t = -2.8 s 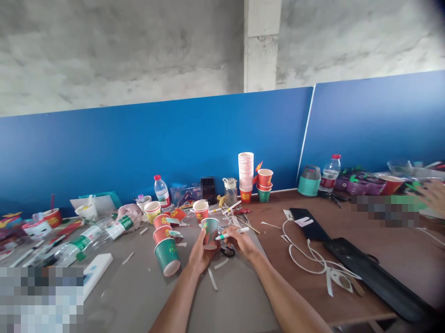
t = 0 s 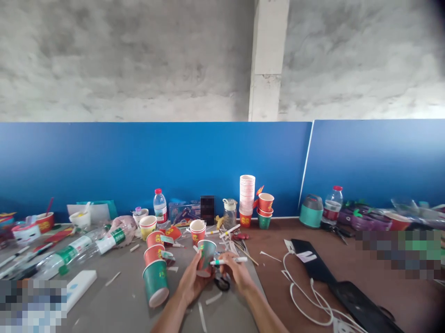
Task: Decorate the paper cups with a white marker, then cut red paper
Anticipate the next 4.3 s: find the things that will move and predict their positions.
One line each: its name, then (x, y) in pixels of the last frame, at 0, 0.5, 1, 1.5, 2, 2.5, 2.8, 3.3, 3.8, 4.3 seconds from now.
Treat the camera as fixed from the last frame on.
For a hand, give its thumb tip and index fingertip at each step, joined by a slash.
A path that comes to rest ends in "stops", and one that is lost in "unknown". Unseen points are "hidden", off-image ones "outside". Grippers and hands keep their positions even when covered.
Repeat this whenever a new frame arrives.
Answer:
right hand: (224, 256)/(222, 263) (222, 257)/(220, 263) (223, 258)/(221, 266) (225, 256)/(223, 263) (226, 255)/(223, 260) (225, 255)/(222, 262) (224, 255)/(221, 262) (225, 255)/(223, 261) (226, 253)/(223, 259) (228, 250)/(224, 253)

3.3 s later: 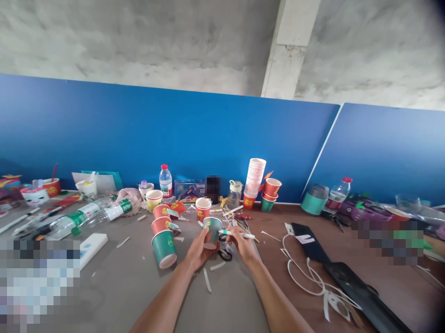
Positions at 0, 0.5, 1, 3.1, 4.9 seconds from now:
right hand: (230, 231)/(227, 236) (231, 230)/(227, 235) (233, 227)/(229, 230) (236, 225)/(231, 228) (235, 226)/(230, 233)

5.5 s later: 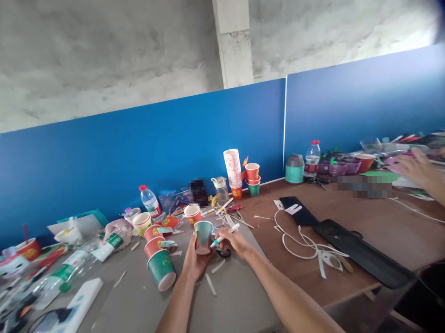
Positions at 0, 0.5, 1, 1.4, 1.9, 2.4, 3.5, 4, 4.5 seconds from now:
green paper cup: (203, 237) (203, 236) (202, 234) (205, 230) (215, 231) (208, 232) (205, 233) stops
white marker with green tip: (225, 236) (230, 227) (235, 223) (224, 234) (232, 225) (239, 225) (230, 233) (227, 236) (223, 238)
left hand: (198, 232)/(205, 233) (200, 233)/(205, 234) (204, 236)/(203, 231) (203, 235)/(205, 231) (196, 232)/(213, 232) (208, 236)/(210, 234) stops
right hand: (219, 231)/(219, 239) (223, 232)/(221, 226) (227, 220)/(224, 217) (215, 240)/(217, 220) (225, 230)/(225, 214) (232, 220)/(232, 209) (222, 228)/(216, 227) (218, 232)/(212, 231) (217, 232)/(211, 232)

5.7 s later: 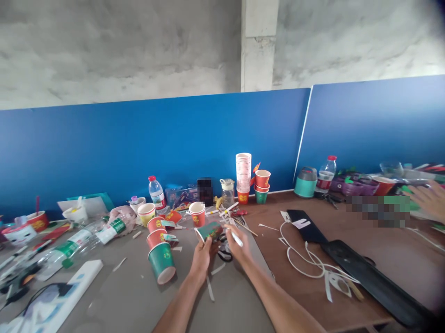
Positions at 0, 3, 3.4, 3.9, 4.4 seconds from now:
white marker with green tip: (234, 236) (227, 194) (237, 221) (229, 241) (230, 239)
right hand: (229, 229)/(224, 225) (221, 191)/(221, 185) (228, 219)/(225, 218) (223, 239)/(217, 231) (224, 236)/(218, 230)

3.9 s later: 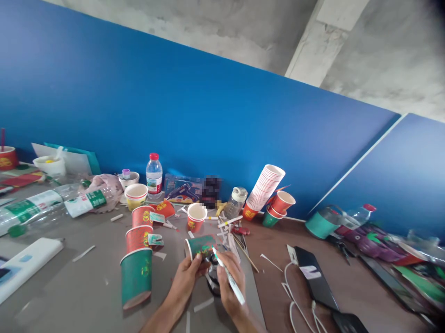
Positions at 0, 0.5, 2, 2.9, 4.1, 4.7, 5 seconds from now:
left hand: (203, 253)/(207, 255) (207, 257)/(210, 260) (210, 261)/(215, 256) (211, 262)/(216, 257) stops
right hand: (221, 269)/(216, 255) (223, 264)/(217, 253) (226, 261)/(220, 252) (226, 263)/(219, 254) stops

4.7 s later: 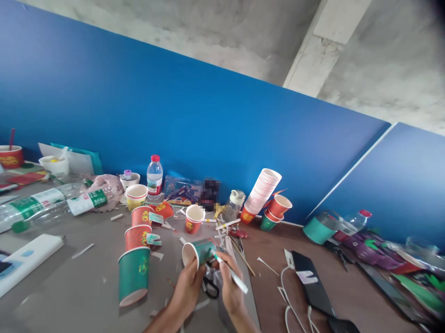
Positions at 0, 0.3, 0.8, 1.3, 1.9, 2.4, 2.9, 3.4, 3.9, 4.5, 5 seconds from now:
green paper cup: (198, 254) (198, 254) (198, 254) (199, 254) (199, 255) (200, 254) (212, 265) (214, 265) (206, 259) (197, 251) (197, 250)
white marker with green tip: (229, 272) (227, 276) (230, 272) (226, 275) (225, 277) (244, 259) (237, 260) (236, 258) (242, 263) (223, 284) (229, 271)
left hand: (208, 265)/(213, 258) (209, 265)/(213, 261) (209, 266)/(213, 260) (209, 267)/(214, 264) (208, 266)/(214, 262) (209, 267)/(213, 255) (218, 288)/(226, 264) (214, 275)/(222, 263) (209, 267)/(212, 256) (204, 264)/(206, 258) (204, 262)/(205, 255)
right hand: (222, 264)/(214, 259) (219, 266)/(212, 261) (223, 263)/(215, 261) (221, 264)/(212, 261) (219, 265)/(211, 260) (240, 248)/(234, 240) (230, 254)/(226, 243) (231, 256)/(227, 242) (237, 257)/(233, 246) (217, 275)/(209, 267) (222, 264)/(215, 259)

